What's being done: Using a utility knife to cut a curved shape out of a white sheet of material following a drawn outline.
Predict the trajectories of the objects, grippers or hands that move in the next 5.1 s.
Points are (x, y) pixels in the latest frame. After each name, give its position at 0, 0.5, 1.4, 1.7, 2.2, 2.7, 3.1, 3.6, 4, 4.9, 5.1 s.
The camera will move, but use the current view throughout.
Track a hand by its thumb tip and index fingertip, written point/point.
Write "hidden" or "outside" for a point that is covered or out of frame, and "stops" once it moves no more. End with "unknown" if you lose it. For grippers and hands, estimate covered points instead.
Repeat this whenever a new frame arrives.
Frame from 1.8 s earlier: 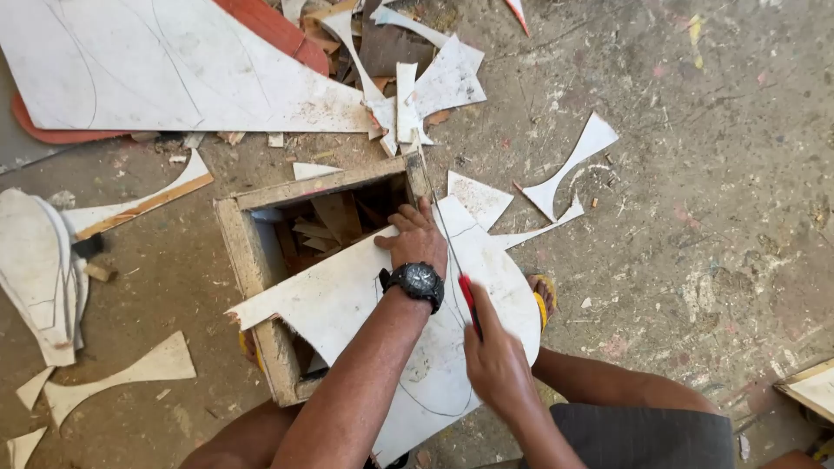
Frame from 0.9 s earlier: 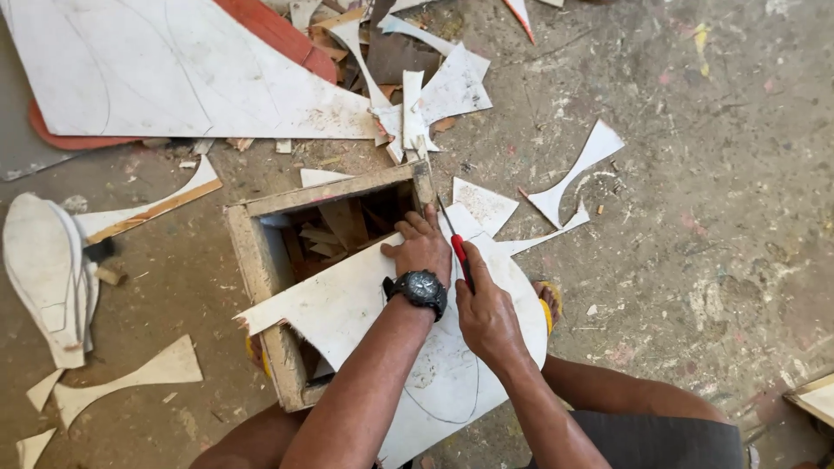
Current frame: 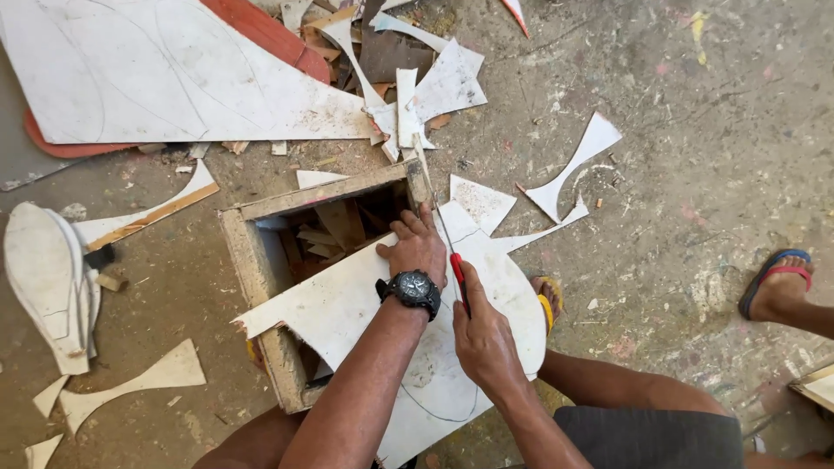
red-handled thin saw blade: (457, 264) (456, 254) (450, 237) (443, 223) (489, 335) (456, 256) (488, 326) (461, 263) (459, 265) (460, 258) (469, 285)
left hand: (432, 278)/(422, 206) (435, 286)/(423, 209) (424, 253)/(423, 208) (426, 247)/(424, 208) (425, 266)/(422, 206) (439, 284)/(422, 205) (442, 286)/(422, 205) (441, 283)/(424, 205) (429, 205)/(399, 179) (416, 197)/(402, 164) (419, 193)/(403, 164)
right hand: (458, 304)/(462, 256) (460, 293)/(462, 248) (453, 277)/(457, 233) (444, 256)/(444, 217) (490, 384)/(498, 333) (456, 296)/(465, 252) (490, 370)/(496, 321) (461, 305)/(466, 256) (461, 306)/(465, 258) (465, 292)/(466, 252) (471, 323)/(476, 279)

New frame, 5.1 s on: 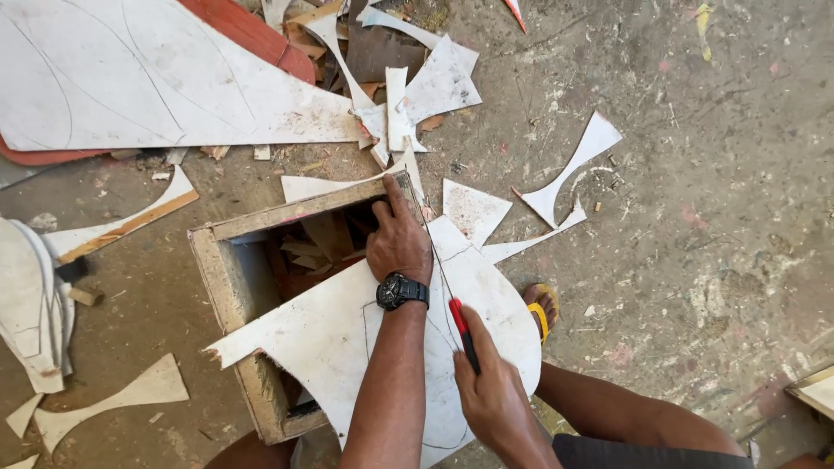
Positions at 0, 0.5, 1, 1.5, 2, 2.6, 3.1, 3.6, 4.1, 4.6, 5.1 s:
red-handled thin saw blade: (457, 311) (446, 282) (459, 311) (469, 340) (447, 284) (446, 279) (473, 346) (446, 284) (485, 369) (460, 324) (447, 289)
right hand: (459, 354)/(465, 304) (450, 319)/(454, 274) (464, 350)/(465, 301) (472, 382)/(475, 329) (450, 323)/(455, 273) (449, 314)/(451, 269) (477, 391)/(479, 336) (451, 321)/(453, 274) (488, 413)/(495, 358) (462, 369)/(466, 315) (451, 325)/(453, 277)

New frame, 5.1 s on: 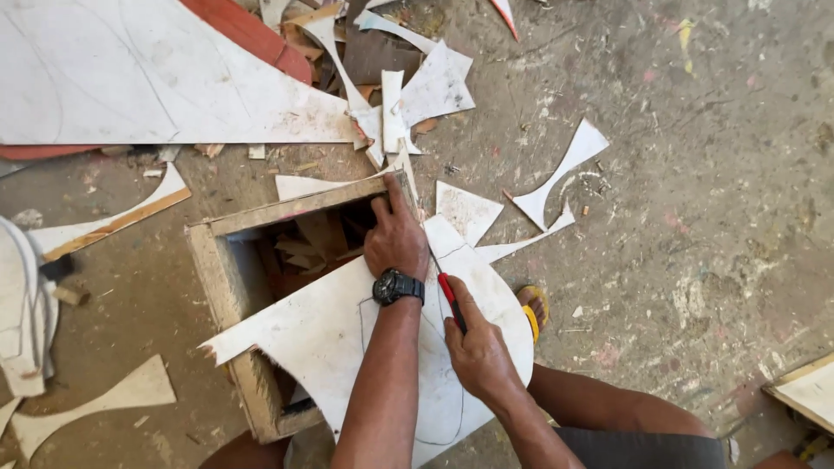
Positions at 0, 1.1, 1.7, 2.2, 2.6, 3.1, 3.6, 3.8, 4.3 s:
red-handled thin saw blade: (444, 285) (470, 329) (478, 346) (446, 297) (452, 305) (450, 300) (458, 326) (483, 381) (472, 342)
left hand: (398, 214)/(385, 174) (398, 208)/(385, 174) (398, 208)/(385, 173) (407, 205)/(384, 177) (425, 322)/(420, 267) (416, 304)/(421, 265) (415, 296)/(423, 262) (412, 304)/(423, 262) (432, 335)/(421, 261)
right hand: (449, 321)/(450, 273) (475, 370)/(476, 320) (482, 388)/(487, 336) (449, 337)/(452, 287) (451, 345)/(456, 291) (452, 340)/(453, 291) (461, 367)/(463, 315) (487, 433)/(490, 371) (476, 383)/(478, 329)

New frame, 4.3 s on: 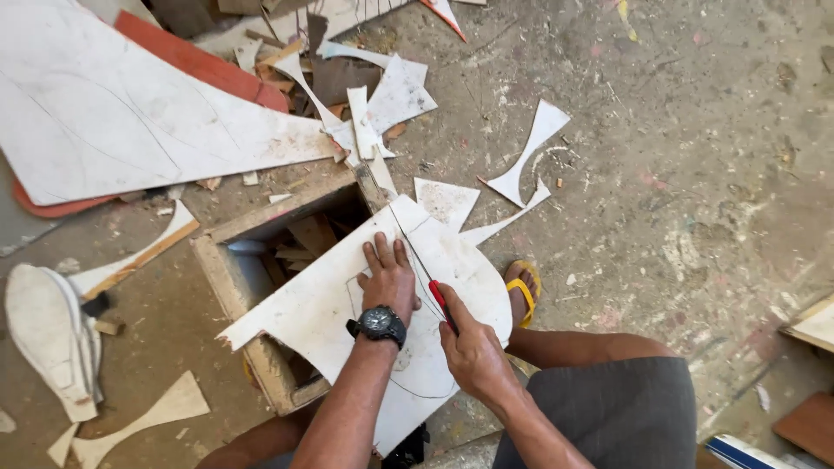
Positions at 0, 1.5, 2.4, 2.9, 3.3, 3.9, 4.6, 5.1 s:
red-handled thin saw blade: (437, 292) (416, 271) (413, 277) (417, 281) (437, 316) (420, 271) (439, 312) (416, 269)
left hand: (417, 305)/(397, 240) (411, 294)/(400, 243) (413, 302)/(400, 245) (414, 307)/(396, 243) (417, 304)/(397, 239) (419, 304)/(401, 243) (397, 276)/(401, 245) (400, 277)/(402, 247)
right hand: (444, 325)/(441, 281) (418, 304)/(418, 263) (409, 313)/(410, 270) (419, 315)/(421, 272) (443, 355)/(442, 308) (423, 304)/(421, 263) (446, 349)/(445, 304) (421, 301)/(421, 262)

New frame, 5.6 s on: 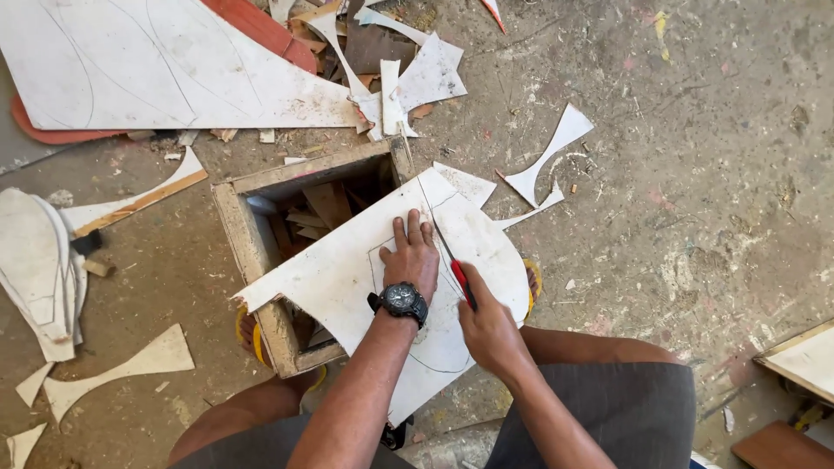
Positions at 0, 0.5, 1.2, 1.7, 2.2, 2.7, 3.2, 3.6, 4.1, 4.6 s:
red-handled thin saw blade: (457, 271) (466, 302) (452, 258) (469, 293) (443, 256) (451, 266) (450, 260) (464, 305) (452, 272) (447, 262)
left hand: (417, 274)/(422, 228) (411, 256)/(421, 224) (423, 279)/(424, 222) (424, 277)/(424, 223) (419, 263)/(422, 229) stops
right hand: (457, 306)/(458, 262) (469, 341)/(471, 295) (457, 287)/(457, 249) (472, 327)/(474, 286) (447, 290)/(450, 250) (451, 295)/(455, 257) (454, 287)/(455, 251) (466, 341)/(468, 296) (456, 302)/(455, 262) (444, 291)/(447, 252)

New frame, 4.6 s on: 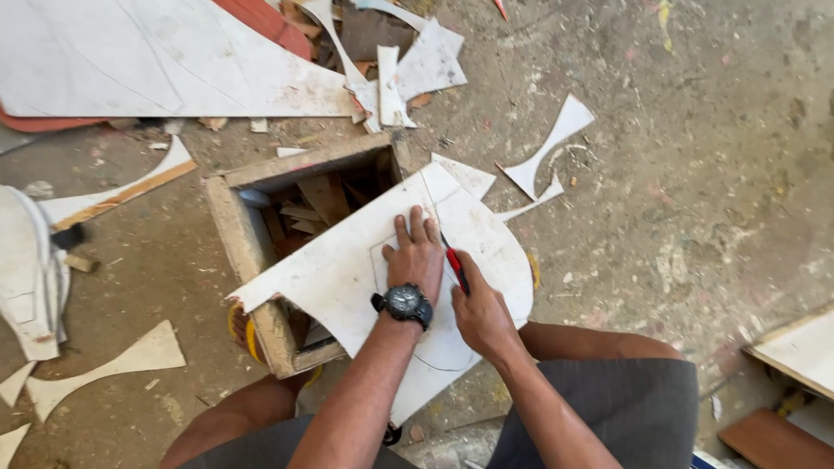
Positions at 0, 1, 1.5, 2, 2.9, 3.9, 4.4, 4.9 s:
red-handled thin saw blade: (453, 259) (465, 297) (459, 280) (492, 346) (493, 341) (456, 268) (487, 326) (463, 285)
white sheet with drawn outline: (400, 274) (400, 275) (398, 274) (402, 276) (400, 274) (398, 259) stops
left hand: (421, 254)/(426, 222) (412, 252)/(424, 220) (418, 275)/(420, 224) (415, 256)/(426, 221) (408, 260)/(425, 220) (427, 276)/(428, 235) (440, 287)/(431, 229) (424, 264)/(430, 230)
right hand: (451, 289)/(453, 249) (468, 331)/(469, 286) (464, 315)/(460, 271) (498, 385)/(499, 334) (499, 384)/(497, 333) (458, 301)/(461, 261) (491, 365)/(489, 319) (465, 319)/(467, 274)

